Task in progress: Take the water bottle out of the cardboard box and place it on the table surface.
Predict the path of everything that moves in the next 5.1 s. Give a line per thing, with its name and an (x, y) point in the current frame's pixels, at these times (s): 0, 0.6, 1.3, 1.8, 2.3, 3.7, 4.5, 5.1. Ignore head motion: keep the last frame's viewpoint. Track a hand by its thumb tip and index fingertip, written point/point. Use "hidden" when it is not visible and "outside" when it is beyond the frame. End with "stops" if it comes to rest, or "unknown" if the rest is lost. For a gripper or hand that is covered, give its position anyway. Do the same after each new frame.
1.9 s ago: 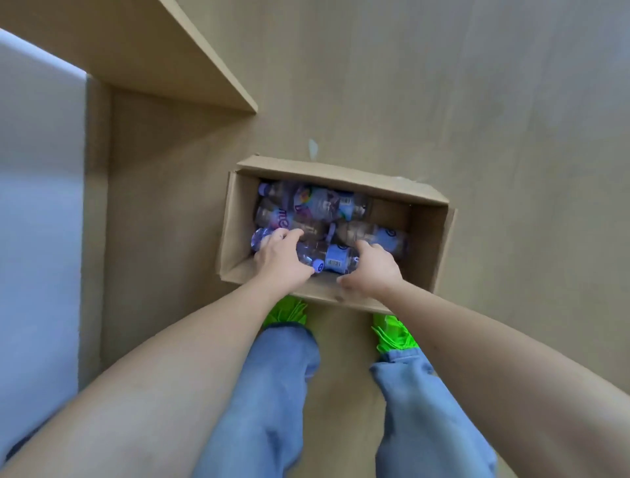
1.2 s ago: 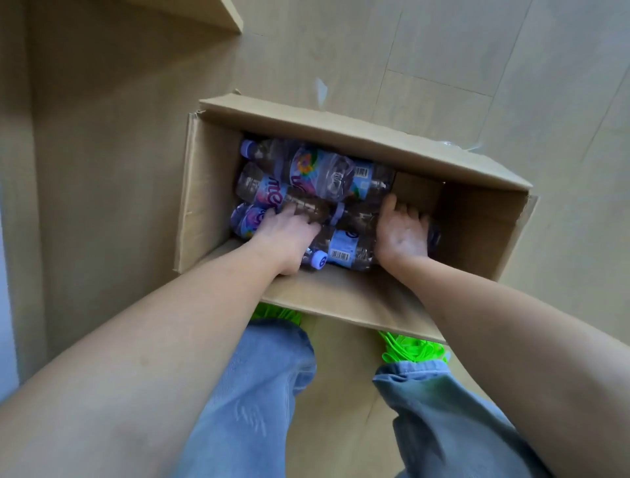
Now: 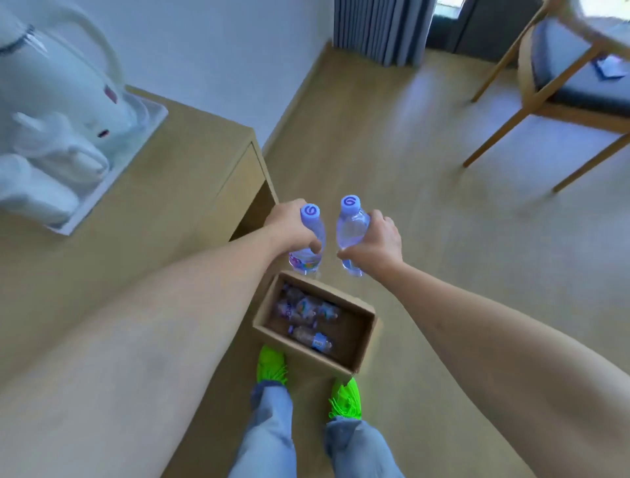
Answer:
clear water bottle with purple cap: (306, 241) outside hidden outside outside outside stops
clear water bottle with purple cap: (352, 235) (134, 107) outside outside outside outside stops
left hand: (321, 250)/(309, 224) outside unknown
right hand: (339, 253)/(363, 227) (79, 173)/(130, 57) outside outside outside outside (369, 307)/(398, 225) (340, 325)/(354, 298)

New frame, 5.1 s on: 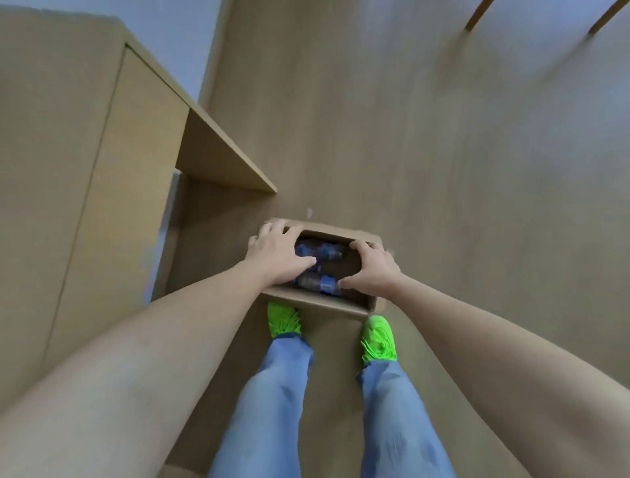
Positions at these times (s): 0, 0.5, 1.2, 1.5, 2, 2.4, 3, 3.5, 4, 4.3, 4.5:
clear water bottle with purple cap: (297, 251) (297, 251) (298, 254) (297, 263) (293, 237) (254, 115) hidden outside outside outside outside
clear water bottle with purple cap: (319, 283) (319, 283) (318, 285) (324, 289) (336, 267) (346, 143) hidden hidden outside outside outside
left hand: (316, 256)/(301, 226) (306, 248)/(291, 243) (309, 246)/(303, 252) (308, 260)/(289, 258) (308, 240)/(281, 229) (283, 121)/(212, 92) unknown
right hand: (338, 283)/(350, 244) (315, 289)/(325, 270) (322, 291)/(325, 275) (323, 293)/(328, 282) (329, 283)/(347, 265) (321, 177)/(366, 145) unknown

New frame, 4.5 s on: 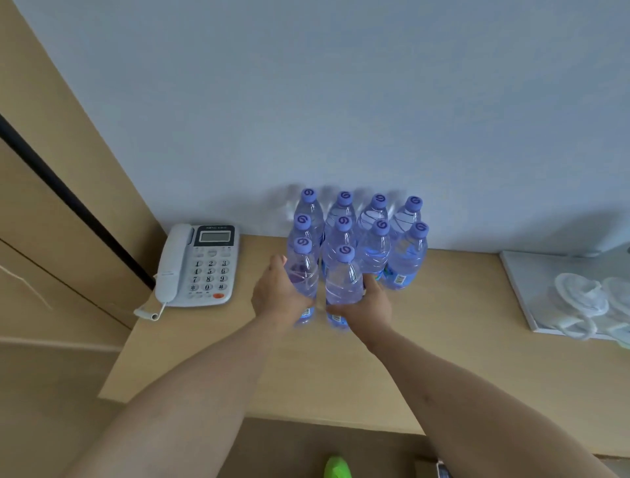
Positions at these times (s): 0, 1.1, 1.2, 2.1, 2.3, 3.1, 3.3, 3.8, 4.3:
clear water bottle with purple cap: (302, 280) (312, 270) stops
left hand: (321, 297)/(286, 262) (314, 276)/(294, 237) (327, 271)/(306, 227) outside outside outside outside outside outside
right hand: (327, 308)/(349, 284) (338, 300)/(370, 258) (349, 304)/(383, 260) outside outside outside outside outside outside

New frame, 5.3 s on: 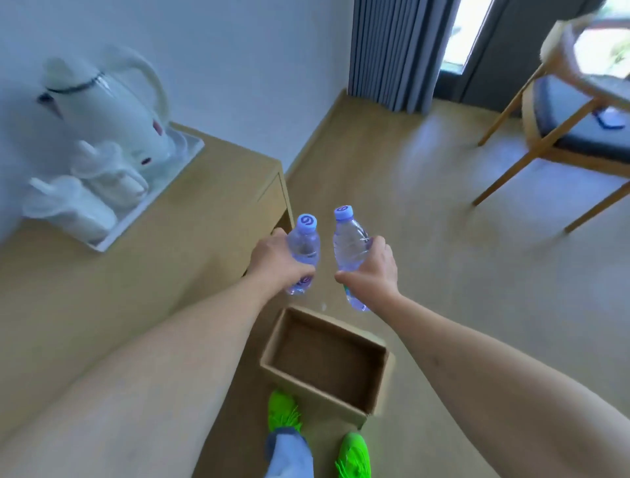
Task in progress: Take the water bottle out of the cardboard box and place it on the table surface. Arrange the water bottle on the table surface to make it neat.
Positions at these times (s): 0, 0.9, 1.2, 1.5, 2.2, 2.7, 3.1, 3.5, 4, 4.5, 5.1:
clear water bottle with purple cap: (302, 254) outside outside outside outside outside outside stops
clear water bottle with purple cap: (352, 258) outside outside outside outside outside outside outside stops
left hand: (311, 271)/(291, 254) outside outside outside outside outside outside outside outside outside outside
right hand: (338, 275)/(362, 251) outside outside outside outside outside outside outside outside outside outside

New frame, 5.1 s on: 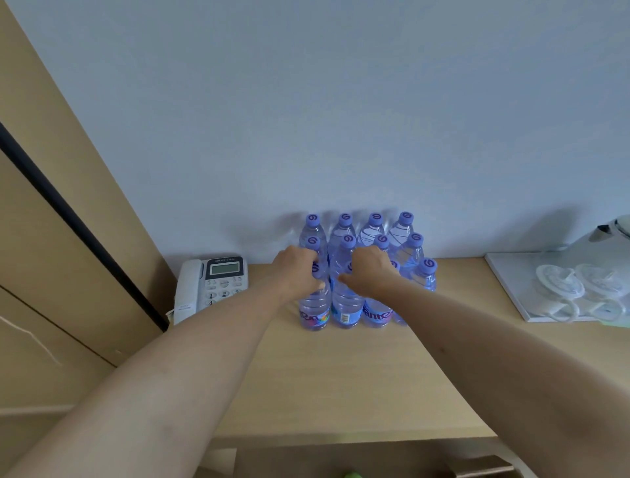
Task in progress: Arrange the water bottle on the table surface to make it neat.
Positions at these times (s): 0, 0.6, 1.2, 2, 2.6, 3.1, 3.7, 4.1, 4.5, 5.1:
left hand: (321, 282)/(308, 273) (323, 283)/(312, 273) (335, 279)/(312, 269) (322, 252)/(300, 265) (312, 255)/(298, 249) (309, 258)/(299, 248) (315, 257)/(307, 252) (342, 256)/(329, 257) (353, 259)/(340, 253) (360, 261)/(347, 249)
right hand: (341, 275)/(359, 273) (347, 282)/(362, 272) (341, 282)/(359, 275) (351, 281)/(351, 271) (360, 274)/(351, 265) (348, 285)/(353, 272) (348, 286)/(346, 261) (375, 268)/(388, 265) (394, 268)/(392, 271) (399, 271)/(402, 273)

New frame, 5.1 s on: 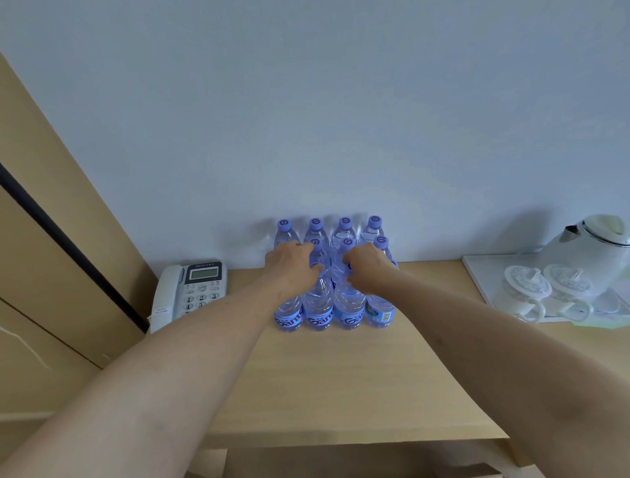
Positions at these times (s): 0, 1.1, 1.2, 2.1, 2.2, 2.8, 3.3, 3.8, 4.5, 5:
left hand: (321, 263)/(310, 252) (347, 257)/(335, 251) (351, 259)/(340, 252) (358, 273)/(355, 272) (360, 273)/(354, 271) (360, 270)/(350, 269) (336, 242)/(328, 248) (256, 240)/(257, 230) (252, 245)/(253, 234) (249, 245)/(250, 235)
right hand: (360, 273)/(360, 273) (385, 279)/(395, 269) (387, 278)/(396, 269) (388, 275)/(385, 272) (387, 275)/(378, 267) (388, 278)/(386, 269) (375, 259)/(373, 250) (290, 245)/(293, 239) (278, 250)/(277, 242) (280, 250)/(277, 246)

